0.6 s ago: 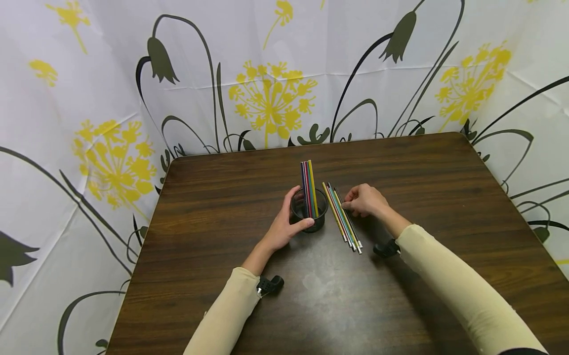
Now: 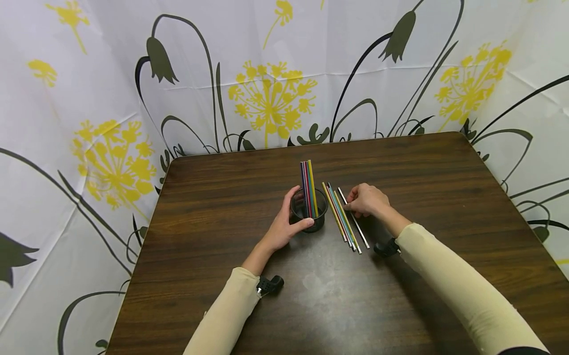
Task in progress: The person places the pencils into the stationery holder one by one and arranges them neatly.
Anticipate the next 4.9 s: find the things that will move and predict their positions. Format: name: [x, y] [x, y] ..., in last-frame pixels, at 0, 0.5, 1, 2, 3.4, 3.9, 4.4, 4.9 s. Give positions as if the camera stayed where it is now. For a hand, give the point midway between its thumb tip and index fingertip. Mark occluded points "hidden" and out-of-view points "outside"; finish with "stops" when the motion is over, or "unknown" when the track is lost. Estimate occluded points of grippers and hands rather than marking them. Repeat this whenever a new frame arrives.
black and silver pencil: [353, 217] [355, 217] [354, 213] [329, 176] [306, 196] [305, 194] [303, 192] [302, 191]
right hand: [335, 205] [337, 206] [339, 200] [319, 168] [294, 194] [294, 192] stops

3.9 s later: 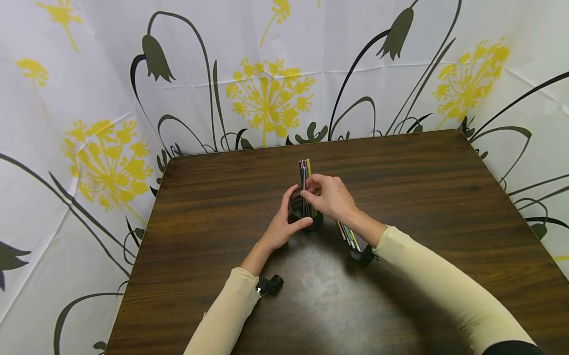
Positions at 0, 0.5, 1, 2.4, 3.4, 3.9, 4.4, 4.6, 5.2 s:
golden yellow pencil: [346, 219] [346, 219] [346, 219] [346, 219] [347, 219] [349, 221] [353, 222] [353, 221] [346, 182]
right hand: [292, 190] [292, 188] [291, 187] [326, 186] [331, 205] [333, 206] [335, 208] [335, 207] [336, 168]

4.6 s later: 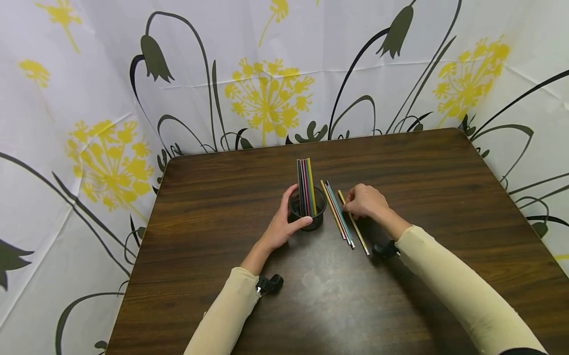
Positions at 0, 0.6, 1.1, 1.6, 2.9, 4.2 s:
golden yellow pencil: [353, 221] [345, 182] [324, 180] [315, 193] [313, 188] [313, 187]
right hand: [334, 207] [335, 167] [316, 171] [305, 187] [302, 183] [302, 181]

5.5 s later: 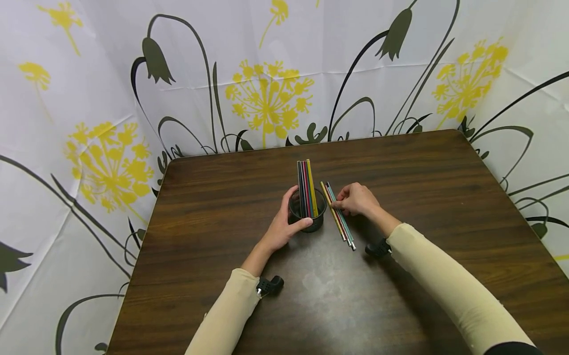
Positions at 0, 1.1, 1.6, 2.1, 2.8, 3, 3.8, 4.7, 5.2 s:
teal pencil: [342, 218] [347, 185] [324, 177] [314, 191] [310, 188] stops
right hand: [324, 204] [333, 170] [315, 170] [301, 187] stops

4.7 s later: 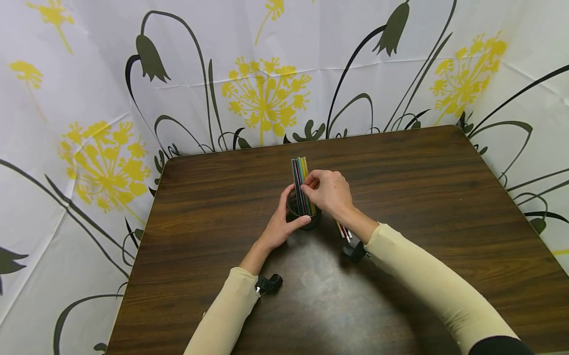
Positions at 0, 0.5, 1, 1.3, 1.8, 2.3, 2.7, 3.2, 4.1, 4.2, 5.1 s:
dark blue pencil: [338, 208] [338, 208] [338, 208] [338, 208] [339, 209] [344, 211] [345, 210] [345, 185] [308, 187] [306, 187] [300, 188]
right hand: [293, 186] [294, 185] [315, 176] [323, 194] [323, 199] [326, 200] [330, 199] [332, 173] [297, 183] [296, 185] [291, 186]

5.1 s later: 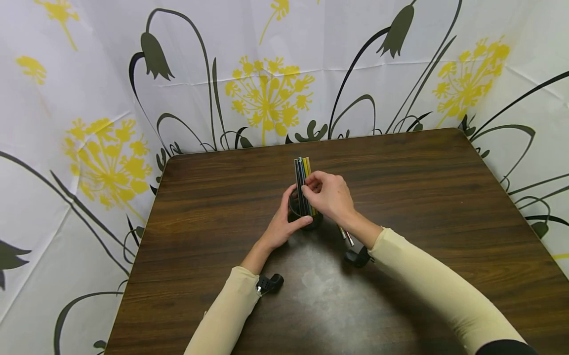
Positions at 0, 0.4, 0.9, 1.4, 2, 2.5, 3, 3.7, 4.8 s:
right hand: [294, 186] [293, 184] [293, 184] [293, 184] [294, 186] [312, 174] [322, 198] [325, 203] [333, 200]

